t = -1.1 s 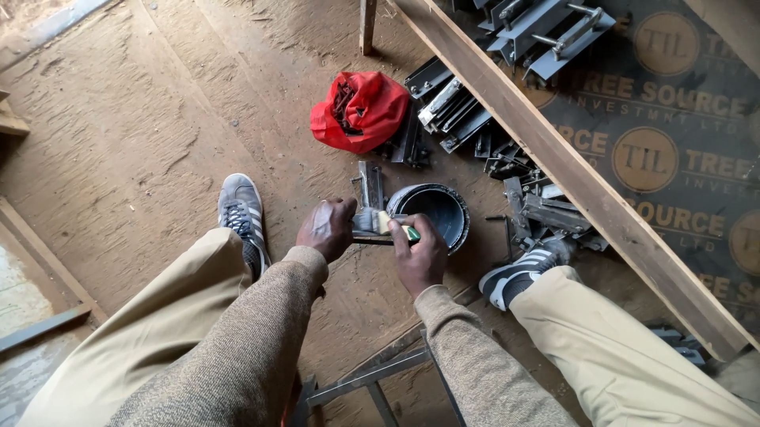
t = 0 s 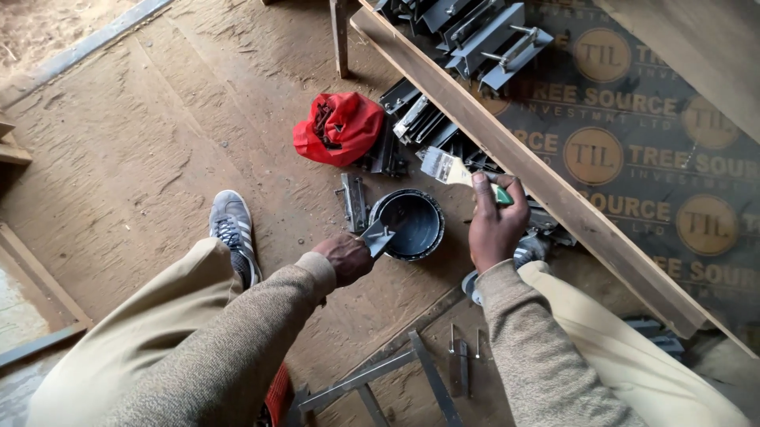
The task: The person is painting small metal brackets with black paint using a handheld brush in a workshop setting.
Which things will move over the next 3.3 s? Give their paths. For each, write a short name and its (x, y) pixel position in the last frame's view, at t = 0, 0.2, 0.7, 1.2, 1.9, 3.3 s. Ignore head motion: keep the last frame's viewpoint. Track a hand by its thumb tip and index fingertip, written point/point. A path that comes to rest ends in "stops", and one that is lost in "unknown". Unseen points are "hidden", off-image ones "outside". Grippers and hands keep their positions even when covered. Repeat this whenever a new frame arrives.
paintbrush with green-tipped handle: (461, 174) (495, 169) (539, 194) (466, 188) (478, 174) (453, 184)
metal angle bracket with bolts: (375, 240) (379, 257) (367, 197) (357, 153) (357, 143) (350, 138)
left hand: (362, 261)/(354, 269) (380, 265)/(376, 271) (327, 189)/(334, 175) (314, 151)/(318, 145) (305, 144)/(308, 138) (296, 142)/(300, 136)
right hand: (479, 173)/(481, 183) (527, 171)/(529, 176) (598, 189)/(582, 200) (515, 181)/(508, 190) (515, 166)/(508, 179) (491, 176)/(485, 195)

